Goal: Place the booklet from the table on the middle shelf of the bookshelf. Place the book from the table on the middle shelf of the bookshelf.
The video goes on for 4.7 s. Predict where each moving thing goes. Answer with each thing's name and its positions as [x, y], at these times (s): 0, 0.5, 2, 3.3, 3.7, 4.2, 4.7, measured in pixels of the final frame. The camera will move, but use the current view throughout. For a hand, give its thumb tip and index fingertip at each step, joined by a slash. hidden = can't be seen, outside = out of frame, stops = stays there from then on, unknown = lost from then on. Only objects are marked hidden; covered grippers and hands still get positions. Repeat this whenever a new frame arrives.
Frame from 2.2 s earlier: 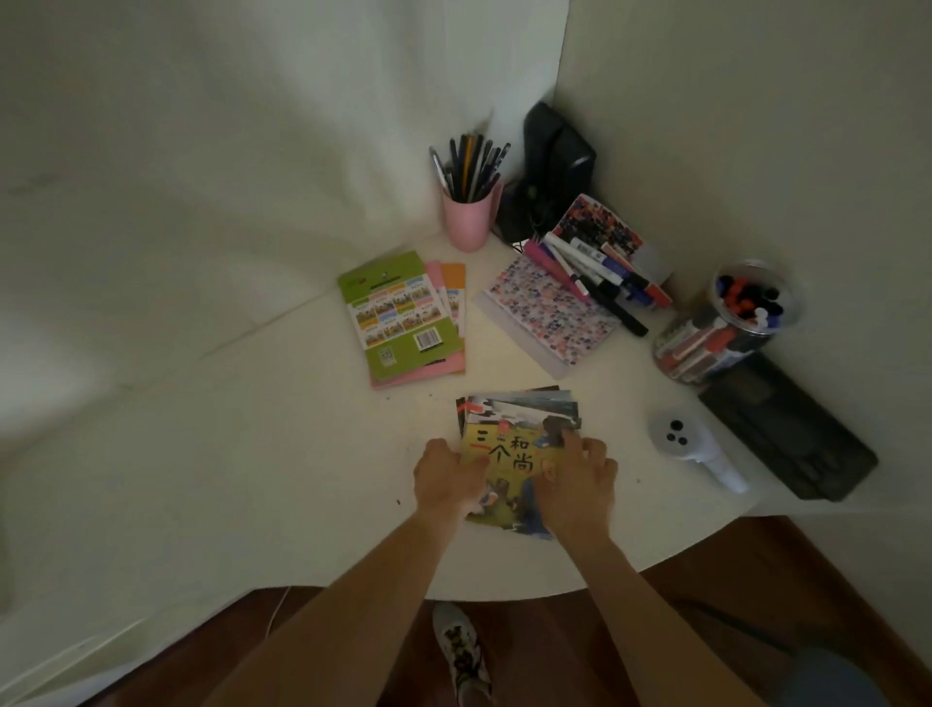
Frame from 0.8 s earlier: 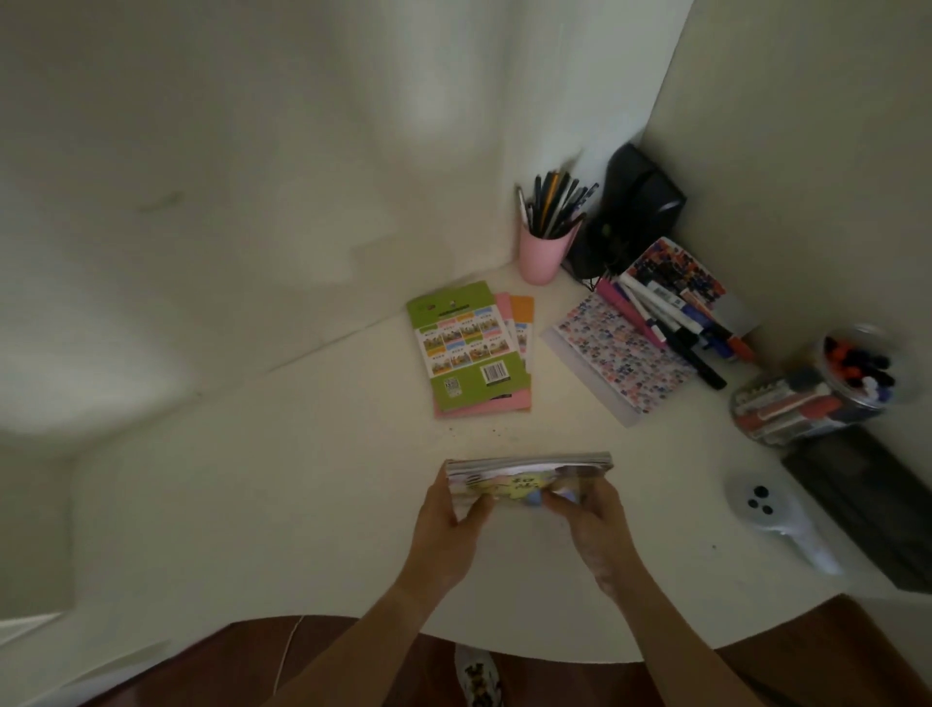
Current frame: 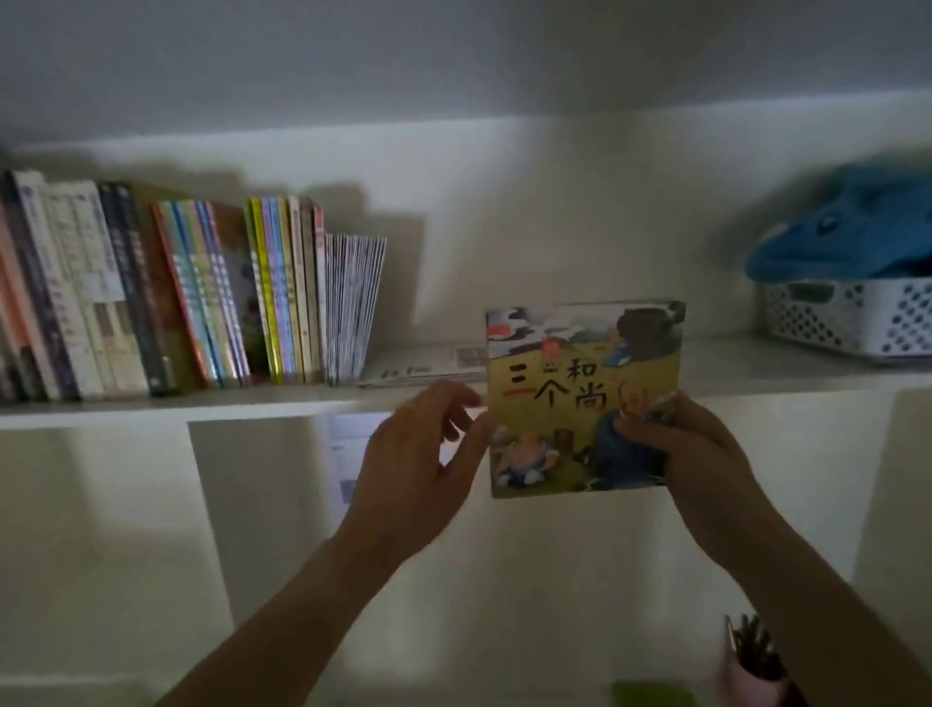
stack of yellow-covered picture booklets: [582, 398] [580, 256] [359, 315] [351, 348] hidden hidden hidden
stack of green, pink and orange books: [652, 694] [652, 694] [652, 694] [652, 694] [652, 694] outside outside
bunch of thin white-spined booklets: [351, 306] [351, 306] [334, 284] [334, 325] stops
few white-backed booklets: [425, 366] [481, 360] hidden hidden hidden hidden hidden
left hand: [488, 415]/[480, 411] [468, 374]/[450, 332] [361, 296]/[294, 234] [400, 509]/[381, 450] outside outside outside
right hand: [614, 425]/[608, 399] [603, 281]/[609, 284] [375, 331]/[383, 340] [448, 513]/[457, 457] outside outside outside

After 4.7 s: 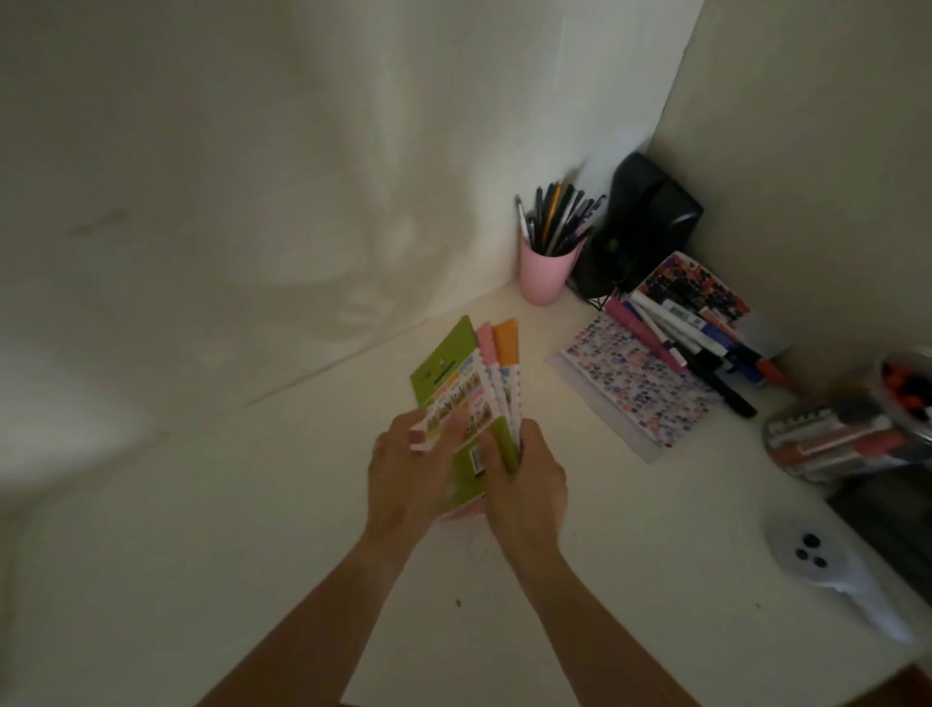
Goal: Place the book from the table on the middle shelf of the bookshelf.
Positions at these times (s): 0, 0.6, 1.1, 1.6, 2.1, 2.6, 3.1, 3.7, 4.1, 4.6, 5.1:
stack of green, pink and orange books: [466, 408] [376, 506] [375, 538] outside hidden hidden hidden hidden hidden hidden hidden
left hand: [463, 410]/[429, 412] [349, 528]/[341, 499] [341, 580]/[335, 522] outside unknown
right hand: [490, 436]/[500, 449] [427, 534]/[439, 493] [414, 570]/[409, 510] outside unknown

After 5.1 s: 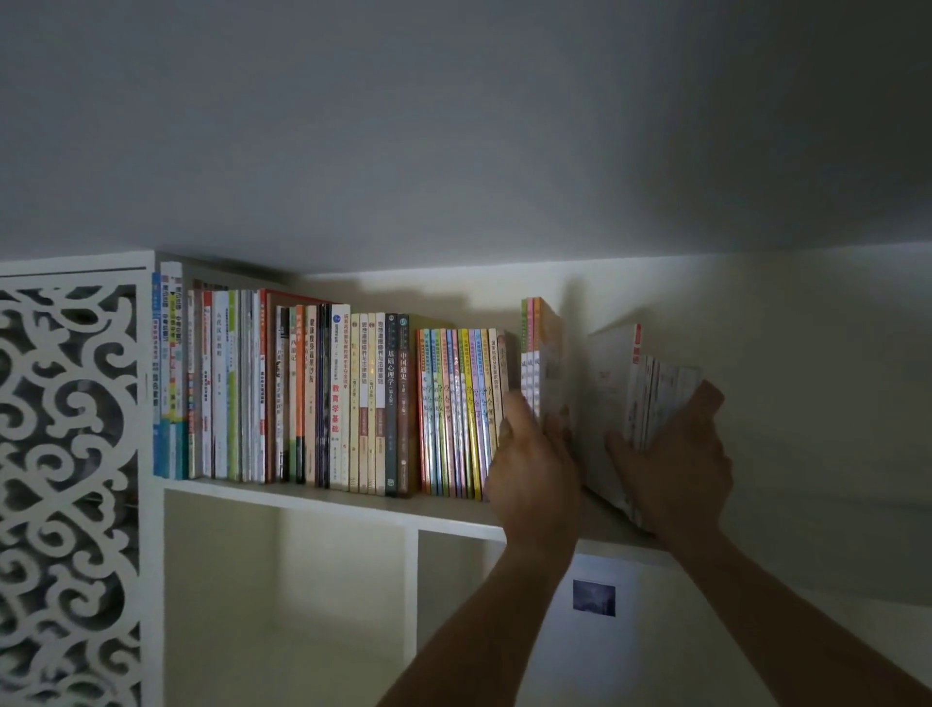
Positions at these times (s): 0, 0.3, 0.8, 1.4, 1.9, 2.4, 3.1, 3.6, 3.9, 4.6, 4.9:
stack of green, pink and orange books: [543, 382] [520, 381] [504, 357] [492, 409] stops
bunch of thin white-spined booklets: [663, 415] [641, 416] [578, 412] [550, 435] [554, 440] [554, 440] [549, 439] [546, 438] [547, 439] [541, 426] [541, 425]
left hand: [545, 413]/[521, 401] [557, 437]/[503, 393] [540, 425]/[513, 364] [504, 442]/[487, 379] [484, 431]/[472, 358] [481, 411]/[473, 348] [490, 413]/[483, 354] [488, 415]/[478, 358] [483, 442]/[471, 382] [393, 450]/[379, 395] [290, 404]/[258, 359]
right hand: [615, 431]/[691, 399] [599, 432]/[670, 388] [539, 429]/[601, 380] [513, 422]/[560, 375] [507, 412]/[536, 348] [520, 387]/[548, 356] [505, 394]/[537, 356] [502, 389]/[526, 364] [502, 411]/[529, 356] [496, 460]/[564, 388] [424, 444]/[445, 381]

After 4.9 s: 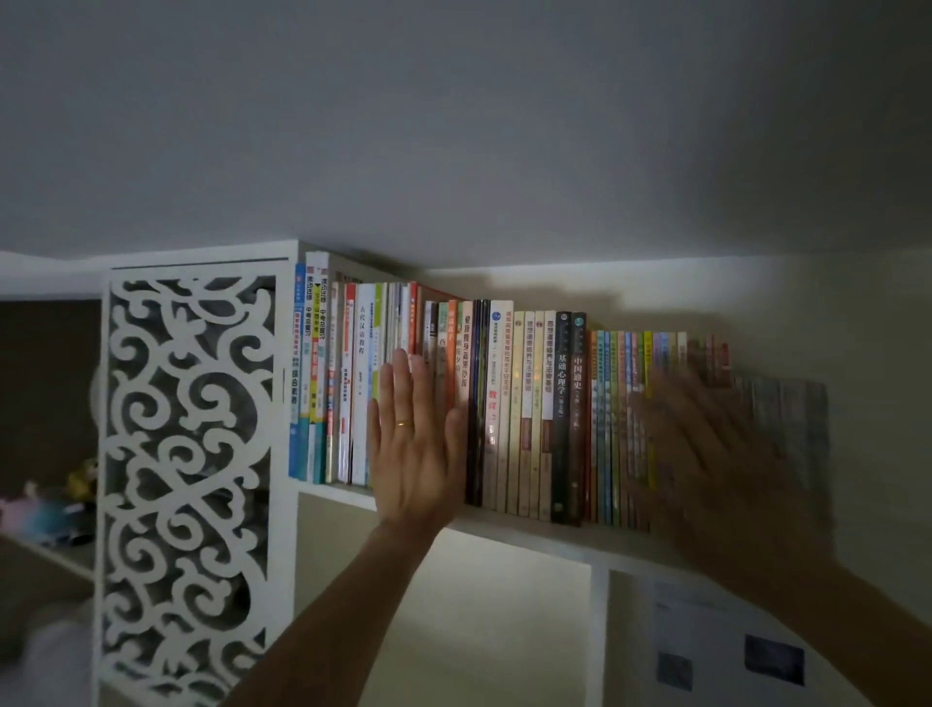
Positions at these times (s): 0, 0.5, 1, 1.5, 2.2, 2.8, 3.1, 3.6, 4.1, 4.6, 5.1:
bunch of thin white-spined booklets: [786, 445] [786, 445] [778, 448] [767, 440] [782, 450] [808, 481] [808, 481] [808, 481] [880, 536] outside outside
left hand: [455, 412]/[420, 360] [432, 406]/[405, 355] [376, 418]/[328, 375] [399, 416]/[346, 385] [589, 482]/[585, 415] [580, 575]/[572, 535] [578, 576]/[572, 536] [583, 575]/[572, 537] [591, 561]/[575, 544] [858, 573]/[798, 512] [880, 592]/[827, 501]
right hand: [630, 469]/[647, 394] [493, 467]/[485, 407] [715, 466]/[804, 385] [718, 454]/[779, 390] [680, 483]/[701, 407] [748, 610]/[756, 577] [747, 611]/[752, 577] outside outside outside outside

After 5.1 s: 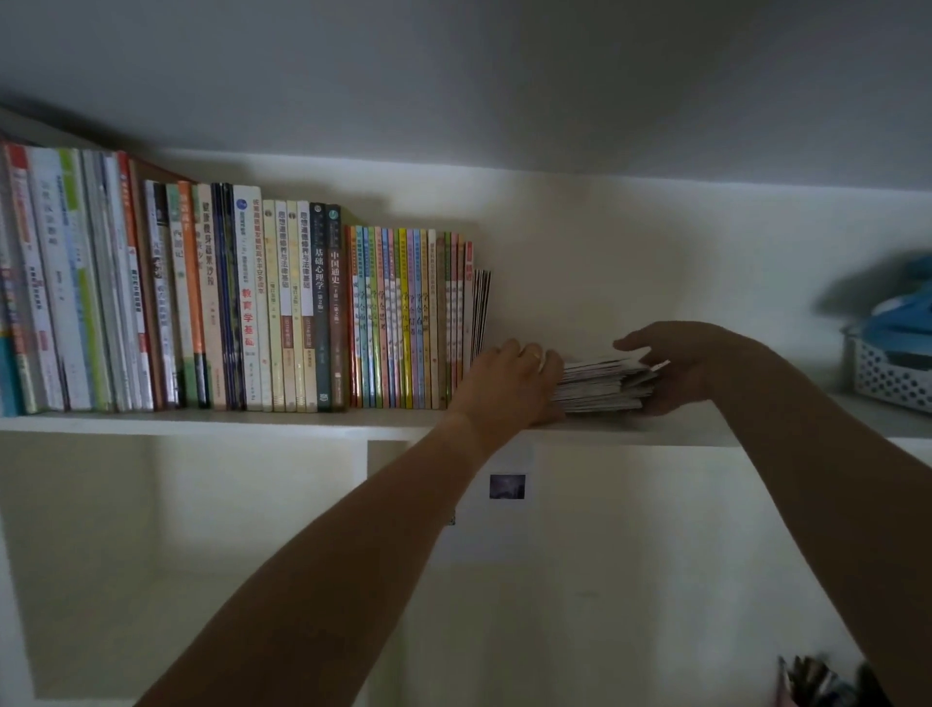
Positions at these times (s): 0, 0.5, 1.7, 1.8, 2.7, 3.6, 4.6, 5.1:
bunch of thin white-spined booklets: [597, 386] [561, 324] [487, 298] [485, 295] [495, 342] [493, 332] [487, 336] [489, 348]
white booklet with QR code: hidden [585, 406] [564, 386] [563, 360] hidden hidden hidden hidden
left hand: [548, 418]/[525, 363] [539, 341]/[525, 309] [513, 328]/[503, 259] [513, 326]/[499, 257] [506, 257]/[485, 262] [492, 292]/[468, 246] [482, 301]/[471, 233] [496, 302]/[513, 258]
right hand: [612, 354]/[629, 366] [552, 292]/[561, 298] [594, 350]/[603, 340] [588, 324]/[596, 322] [463, 395]/[521, 303] [450, 390]/[525, 308] [452, 370]/[518, 289] [458, 395]/[522, 301]

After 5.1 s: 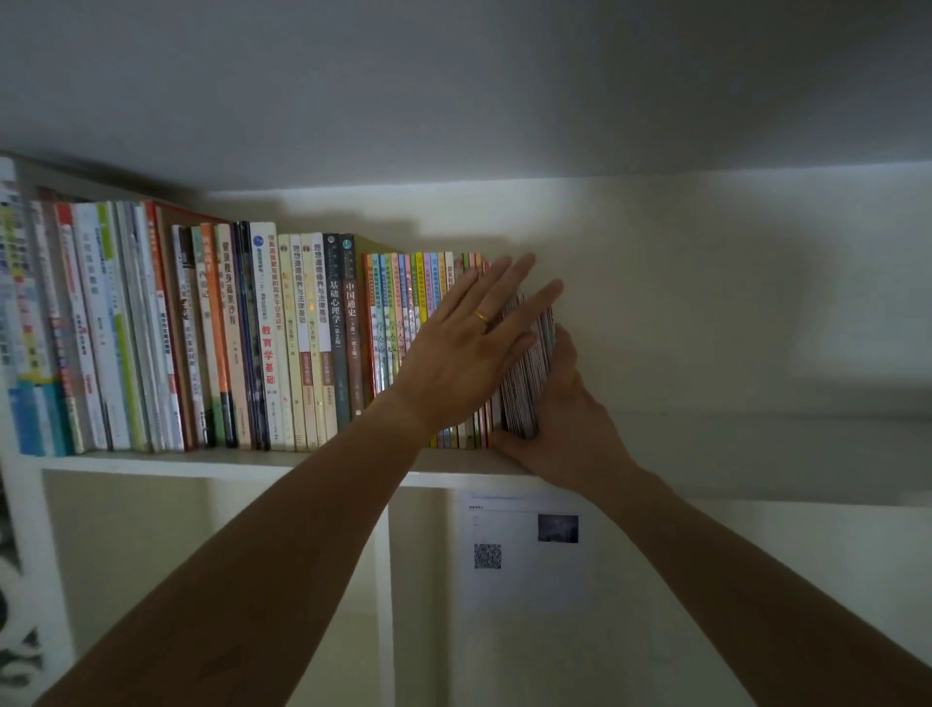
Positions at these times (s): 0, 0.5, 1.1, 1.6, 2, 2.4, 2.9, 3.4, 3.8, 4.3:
bunch of thin white-spined booklets: [524, 379] [516, 364] [511, 357] [522, 365] [523, 371] [518, 363] [530, 369] [531, 360] [527, 363] [533, 373]
left hand: [527, 329]/[545, 278] [354, 349]/[275, 350] [375, 369]/[265, 362] [362, 400]/[230, 365] [365, 405]/[232, 370] [382, 393]/[264, 400] [472, 373]/[427, 345] [556, 417]/[506, 385] [552, 427]/[505, 375] [520, 418]/[491, 399]
right hand: [489, 433]/[560, 325] [476, 431]/[540, 322] [451, 436]/[544, 311] [470, 429]/[542, 335] [476, 422]/[543, 301] [492, 439]/[526, 317] [487, 393]/[524, 275] [492, 392]/[515, 287] [487, 397]/[531, 329] [496, 412]/[555, 322]

